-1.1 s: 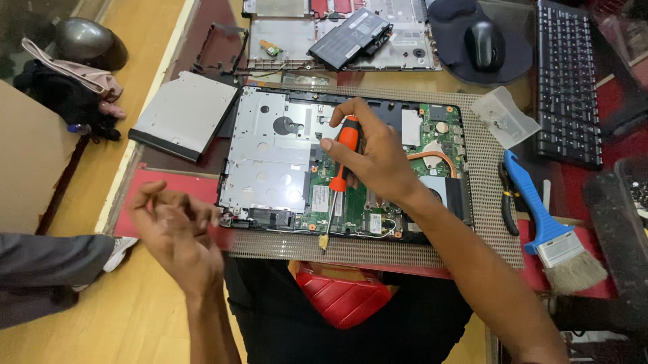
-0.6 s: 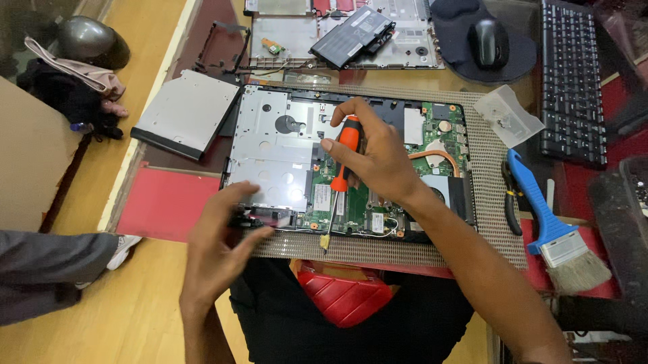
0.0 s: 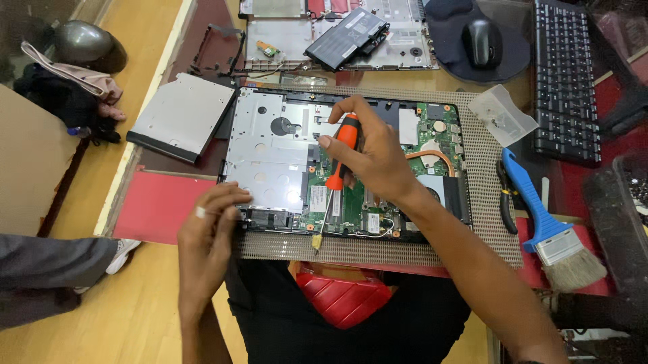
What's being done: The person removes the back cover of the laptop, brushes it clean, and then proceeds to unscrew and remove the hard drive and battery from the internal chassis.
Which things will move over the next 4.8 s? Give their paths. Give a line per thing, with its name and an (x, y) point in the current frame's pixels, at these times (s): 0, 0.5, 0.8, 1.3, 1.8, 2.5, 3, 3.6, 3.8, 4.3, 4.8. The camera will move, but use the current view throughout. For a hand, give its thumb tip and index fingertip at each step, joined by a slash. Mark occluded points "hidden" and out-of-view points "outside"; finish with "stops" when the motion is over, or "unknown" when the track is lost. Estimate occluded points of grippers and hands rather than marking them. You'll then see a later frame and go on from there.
orange and black screwdriver: (338, 168) (308, 161) (291, 168) (242, 190) hidden hidden hidden hidden hidden hidden hidden
thin cable with white connector: (205, 212) (188, 195) hidden hidden hidden hidden hidden hidden hidden hidden hidden
left hand: (236, 212)/(251, 206) (217, 207)/(220, 205) (226, 201)/(180, 189) (221, 209)/(221, 196) (218, 226)/(208, 256) (236, 210)/(232, 217) (231, 209)/(232, 215) (236, 198)/(219, 182) (208, 216)/(211, 216) (225, 218)/(211, 210) (221, 228)/(213, 234)
right hand: (322, 144)/(333, 129) (315, 142)/(326, 120) (289, 158)/(302, 133) (216, 218)/(216, 175) (215, 206)/(217, 223) (213, 190)/(202, 188) (225, 180)/(229, 186) (226, 226)/(195, 288) (229, 191)/(221, 173) (234, 204)/(223, 204) (220, 240)/(201, 203)

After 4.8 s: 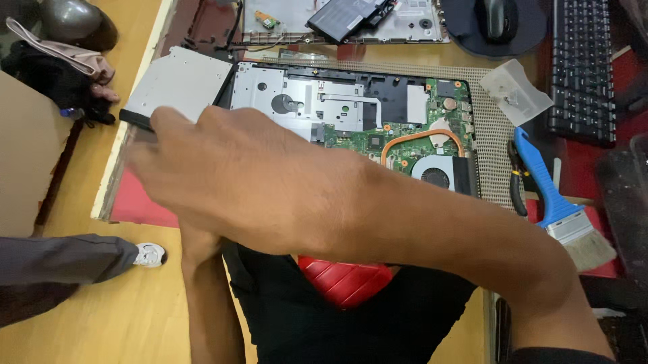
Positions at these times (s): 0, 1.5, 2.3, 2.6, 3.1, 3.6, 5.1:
orange and black screwdriver: hidden hidden (193, 153) (194, 139) (193, 170) (200, 182) hidden
left hand: (219, 215)/(211, 221) (243, 203)/(220, 214) (245, 203)/(243, 199) (238, 203)/(243, 210) (249, 207)/(248, 209) (245, 210)/(252, 199) (235, 194)/(227, 218)
right hand: (217, 230)/(195, 192) (211, 227)/(194, 188) (232, 191)/(199, 196) (202, 202)/(179, 174) (171, 200)/(175, 174) (188, 213)/(192, 180) (238, 196)/(206, 233)

